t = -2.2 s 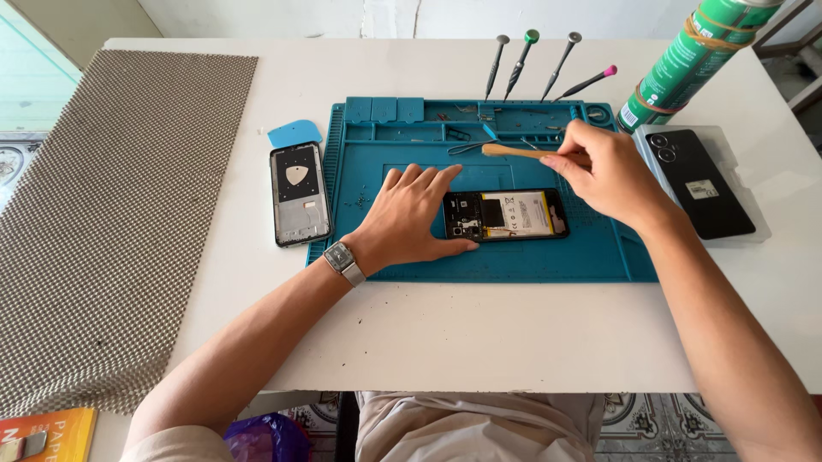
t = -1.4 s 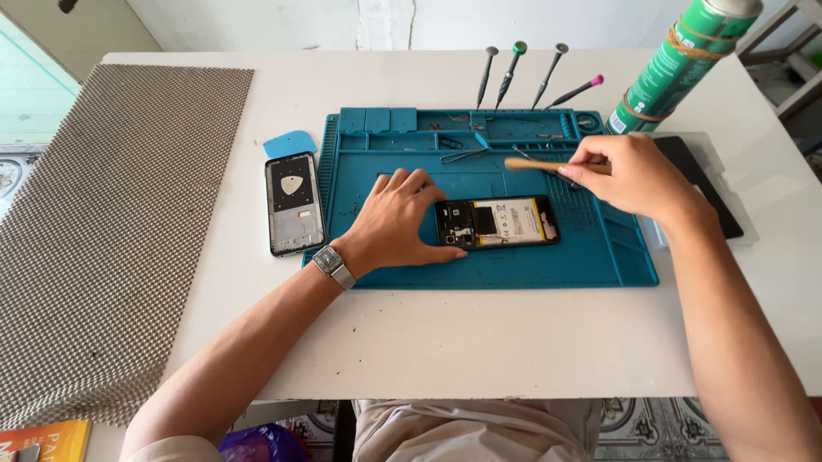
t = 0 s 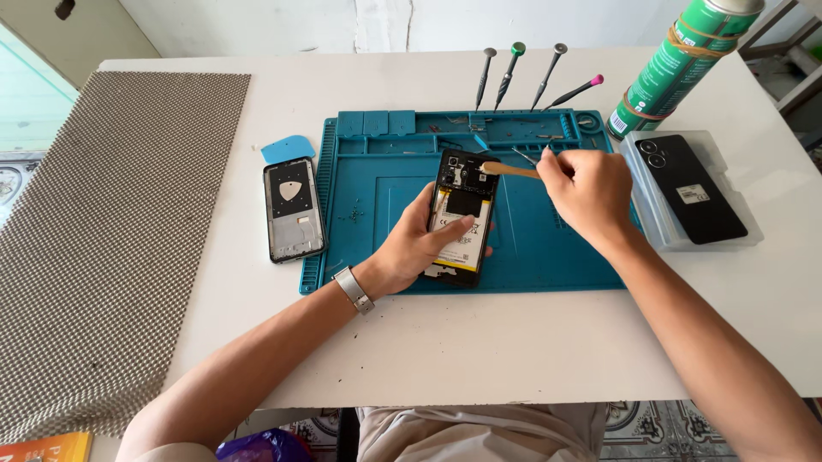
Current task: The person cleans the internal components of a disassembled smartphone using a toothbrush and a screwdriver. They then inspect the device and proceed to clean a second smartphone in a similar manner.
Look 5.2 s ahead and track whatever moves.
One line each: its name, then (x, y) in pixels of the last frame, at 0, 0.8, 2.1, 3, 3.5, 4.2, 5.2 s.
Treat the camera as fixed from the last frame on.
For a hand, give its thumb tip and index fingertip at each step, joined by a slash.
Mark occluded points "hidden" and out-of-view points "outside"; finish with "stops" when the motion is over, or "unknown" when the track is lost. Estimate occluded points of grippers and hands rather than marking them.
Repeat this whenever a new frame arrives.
opened smartphone with exposed battery: (462, 217) (467, 241) (467, 245) (469, 243) (469, 243) (452, 208) (451, 216)
wooden toothbrush: (529, 173) (571, 155) (578, 155) (548, 184) (535, 194) (517, 158) (469, 187)
left hand: (470, 221)/(465, 196) (477, 249)/(482, 219) (474, 258)/(478, 224) (474, 258)/(480, 220) (475, 256)/(478, 225) (455, 223)/(455, 182) (455, 231)/(456, 183)
right hand: (546, 156)/(556, 187) (582, 129)/(596, 153) (604, 122)/(618, 157) (560, 160)/(581, 179) (547, 167)/(572, 185) (526, 156)/(546, 185) (477, 190)/(501, 211)

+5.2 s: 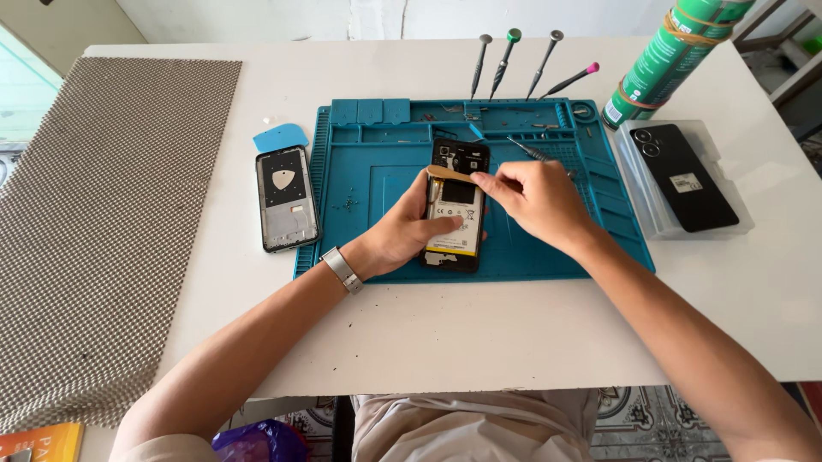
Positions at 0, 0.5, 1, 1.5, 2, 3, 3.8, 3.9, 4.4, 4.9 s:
wooden toothbrush: (473, 178) (482, 179) (551, 173) (517, 157) (509, 155) (479, 176) (489, 170) (490, 167) (513, 159) (509, 173)
right hand: (481, 181)/(504, 202) (488, 180)/(519, 204) (554, 173)/(578, 182) (515, 164)/(538, 181) (512, 156)/(534, 176) (484, 173)/(509, 194) (496, 172)/(523, 191) (498, 171)/(523, 188) (518, 160)/(549, 174) (515, 171)/(546, 184)

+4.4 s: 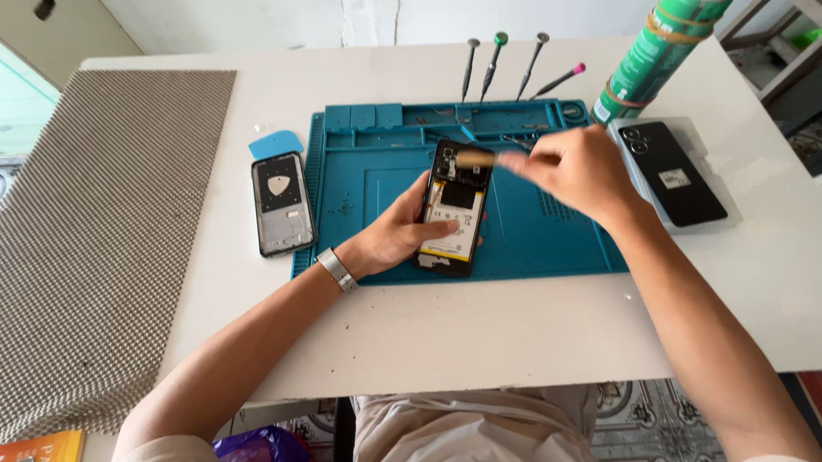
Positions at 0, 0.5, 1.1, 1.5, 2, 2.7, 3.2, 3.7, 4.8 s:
opened smartphone with exposed battery: (455, 209) (455, 209) (456, 208) (456, 208) (457, 207) (456, 208) (443, 194) (442, 195) (450, 185)
wooden toothbrush: (502, 159) (494, 173) (482, 178) (467, 194) (498, 219) (496, 234) (466, 232) (502, 218) (551, 197)
left hand: (456, 229)/(458, 174) (457, 228)/(460, 179) (458, 229)/(462, 181) (460, 229)/(461, 180) (458, 228)/(459, 174) (457, 230)/(460, 173) (450, 214)/(438, 163) (452, 209)/(439, 161) (449, 206)/(430, 156)
right hand: (507, 159)/(538, 173) (504, 170)/(535, 182) (490, 182)/(517, 190) (480, 199)/(508, 204) (511, 221)/(541, 217) (516, 235)/(548, 226) (483, 237)/(523, 233) (521, 218)/(559, 216) (564, 146)/(561, 142)

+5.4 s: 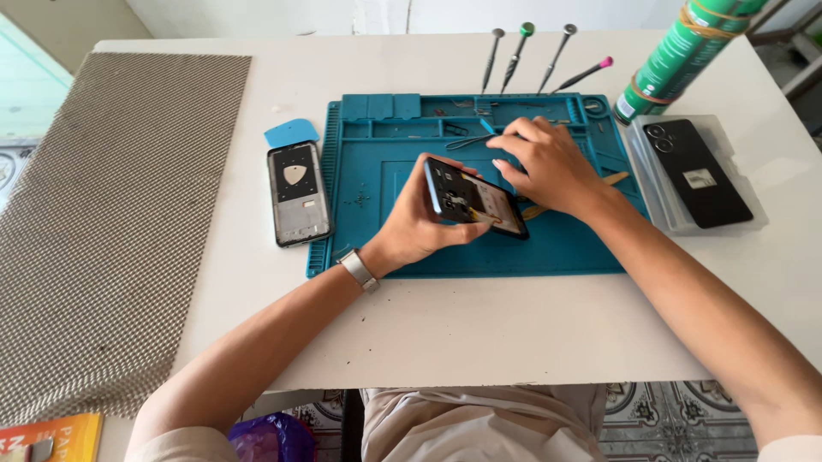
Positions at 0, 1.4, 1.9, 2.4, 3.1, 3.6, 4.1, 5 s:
opened smartphone with exposed battery: (477, 199) (461, 166) (461, 163) (462, 165) (468, 172) (470, 176) (467, 181) (470, 185)
metal tweezers: (469, 141) (559, 163) (543, 181) (541, 182) (548, 180) (543, 186) (540, 187) (572, 161)
left hand: (480, 232)/(464, 173) (445, 172)/(437, 124) (443, 166)/(437, 120) (450, 170)/(444, 122) (459, 178)/(455, 130) (464, 182)/(460, 135) (461, 180)/(455, 143) (450, 157)/(456, 153)
right hand: (497, 164)/(492, 146) (545, 179)/(541, 164) (533, 191)/(534, 188) (528, 190)/(532, 185) (533, 188)/(532, 175) (529, 193)/(535, 185) (531, 194)/(540, 187) (566, 171)/(574, 159)

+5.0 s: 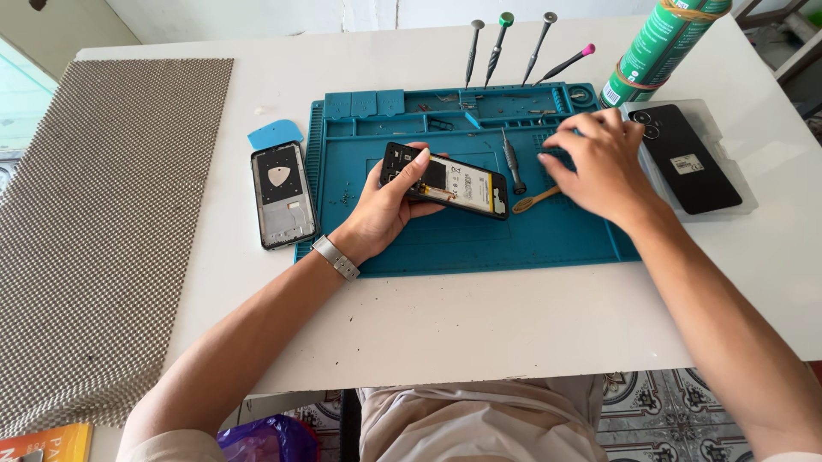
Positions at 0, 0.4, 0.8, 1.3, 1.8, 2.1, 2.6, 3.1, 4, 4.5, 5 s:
opened smartphone with exposed battery: (446, 181) (447, 177) (457, 194) (453, 199) (449, 201) stops
metal tweezers: (547, 152) (560, 140) stops
pink-capped screwdriver: (565, 64) (565, 64) (565, 64) (565, 64) (565, 64) (565, 64) (565, 64) (560, 64) (557, 67) (551, 70) (549, 57)
left hand: (423, 155)/(431, 150) (429, 164)/(436, 136) (448, 186)/(421, 146) (432, 238)/(409, 175) (435, 236)/(412, 175) stops
right hand: (543, 162)/(551, 149) (489, 243)/(493, 161) (502, 241)/(496, 169) (494, 240)/(489, 174) (520, 170)/(528, 155) (588, 101)/(582, 95) (555, 96)/(571, 73) (554, 61)/(549, 62) (552, 65)/(546, 69) (547, 66)/(540, 68) (541, 57)/(539, 67)

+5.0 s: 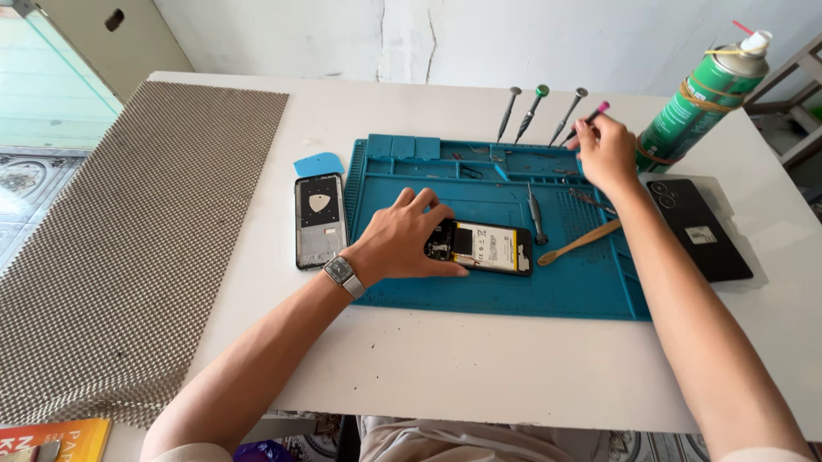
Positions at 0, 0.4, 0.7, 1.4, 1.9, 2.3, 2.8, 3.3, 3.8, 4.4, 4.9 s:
thick grey screwdriver: (536, 214) (536, 214) (536, 214) (543, 204) (592, 185) (569, 190) (573, 196) (577, 187) (557, 207) (572, 180) (567, 191)
left hand: (462, 277)/(448, 218) (465, 275)/(450, 218) (464, 276)/(450, 219) (466, 276)/(452, 218) (466, 274)/(452, 217) (468, 287)/(438, 232) (471, 287)/(438, 233) (470, 288)/(440, 233) (453, 291)/(464, 201) (426, 279)/(450, 215) (429, 269)/(443, 212)
right hand: (574, 121)/(570, 130) (562, 146)/(576, 124) (583, 181)/(585, 164) (543, 219)/(553, 218) (584, 173)/(588, 171) (551, 194)/(552, 197) (556, 190)/(557, 197) (560, 188)/(555, 183) (549, 201)/(560, 165) (553, 188)/(551, 158) (543, 201)/(536, 168)

